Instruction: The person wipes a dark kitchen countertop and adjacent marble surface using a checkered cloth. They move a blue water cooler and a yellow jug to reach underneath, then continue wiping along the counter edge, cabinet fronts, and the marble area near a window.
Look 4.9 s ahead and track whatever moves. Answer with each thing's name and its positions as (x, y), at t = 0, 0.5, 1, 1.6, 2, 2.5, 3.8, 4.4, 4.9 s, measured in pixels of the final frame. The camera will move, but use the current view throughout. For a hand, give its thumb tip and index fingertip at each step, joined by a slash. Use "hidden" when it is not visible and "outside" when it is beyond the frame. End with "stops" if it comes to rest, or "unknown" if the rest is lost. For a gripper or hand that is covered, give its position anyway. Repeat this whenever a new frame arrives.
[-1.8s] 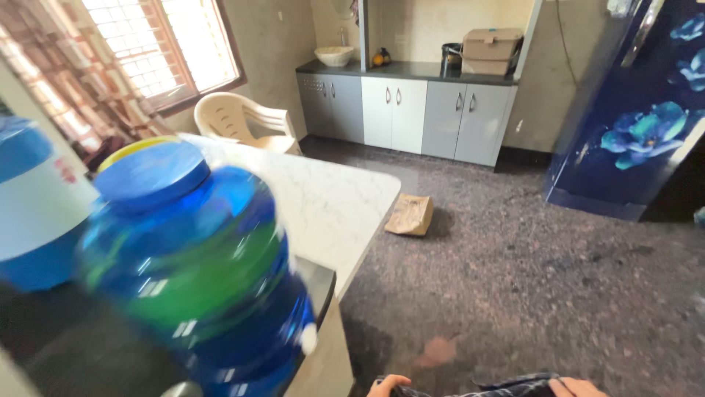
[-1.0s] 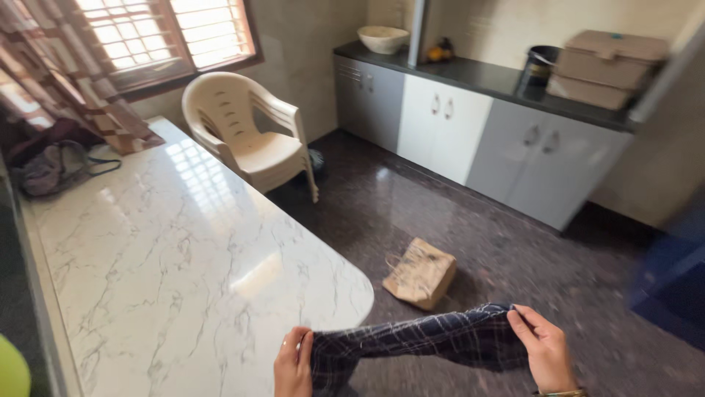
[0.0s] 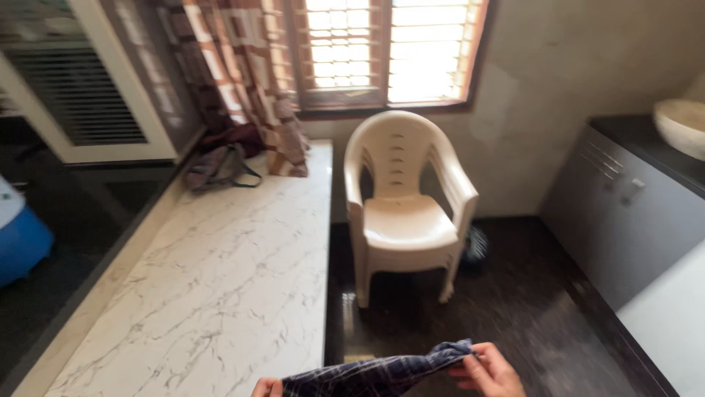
dark checkered cloth: (372, 375) (300, 244) (280, 220) (278, 189) (275, 193) (277, 190) (308, 176) (309, 181) (290, 229)
mauve bag with teal straps: (216, 168) (216, 168) (216, 168) (216, 168) (210, 148) (226, 139) (225, 144) stops
left hand: (278, 358)/(278, 360) (220, 258)/(220, 264) (271, 255)/(270, 253) (231, 182)/(230, 180) (205, 144)/(207, 140) (227, 128)/(214, 121) (262, 151)/(243, 136) (244, 241)/(224, 235) (239, 271)/(212, 270)
right hand: (468, 358)/(463, 353) (337, 191)/(339, 188) (300, 206)/(309, 199) (276, 202)/(266, 199) (272, 199)/(264, 196) (269, 201)/(258, 193) (301, 186)/(297, 174) (314, 185)/(306, 175) (295, 218)/(286, 217)

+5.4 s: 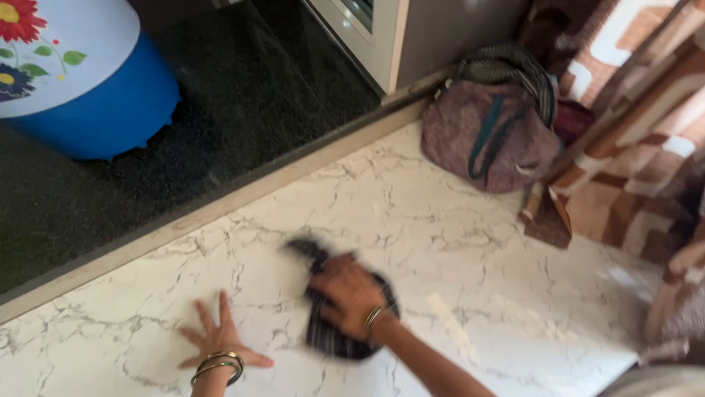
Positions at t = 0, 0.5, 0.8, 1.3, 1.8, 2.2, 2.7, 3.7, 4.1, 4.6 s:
dark checkered cloth: (346, 303) (405, 207) (254, 300) (391, 183) (317, 231) (355, 278) (469, 296) outside outside outside
left hand: (270, 362)/(219, 291) (252, 295)/(174, 326) (274, 363)/(219, 302) (280, 361)/(214, 298) (279, 357)/(203, 299) (278, 364)/(185, 326) outside outside outside outside
right hand: (339, 310)/(336, 283) (388, 176)/(412, 156) (244, 294)/(227, 272) (378, 169)/(407, 162) (319, 254)/(314, 225) (344, 305)/(350, 282) (447, 317)/(462, 282) outside/(463, 389) outside outside

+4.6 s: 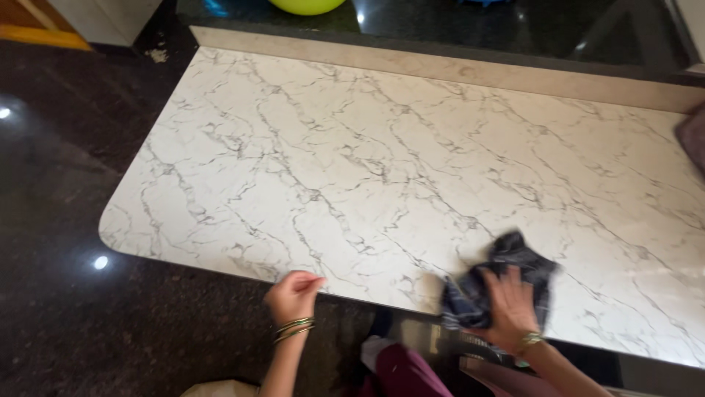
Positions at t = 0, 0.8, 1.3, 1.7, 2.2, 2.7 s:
dark checkered cloth: (498, 287) (348, 237) (474, 216) (266, 226) (523, 223) (373, 179)
left hand: (320, 279)/(312, 276) (241, 227)/(221, 205) (252, 231)/(243, 209) (233, 230)/(228, 209) (238, 209)/(235, 191) (337, 169)/(335, 141)
right hand: (461, 333)/(479, 267) (380, 245)/(392, 235) (441, 225)/(453, 214) (266, 261)/(270, 237) (479, 211)/(513, 226) (372, 215)/(384, 200)

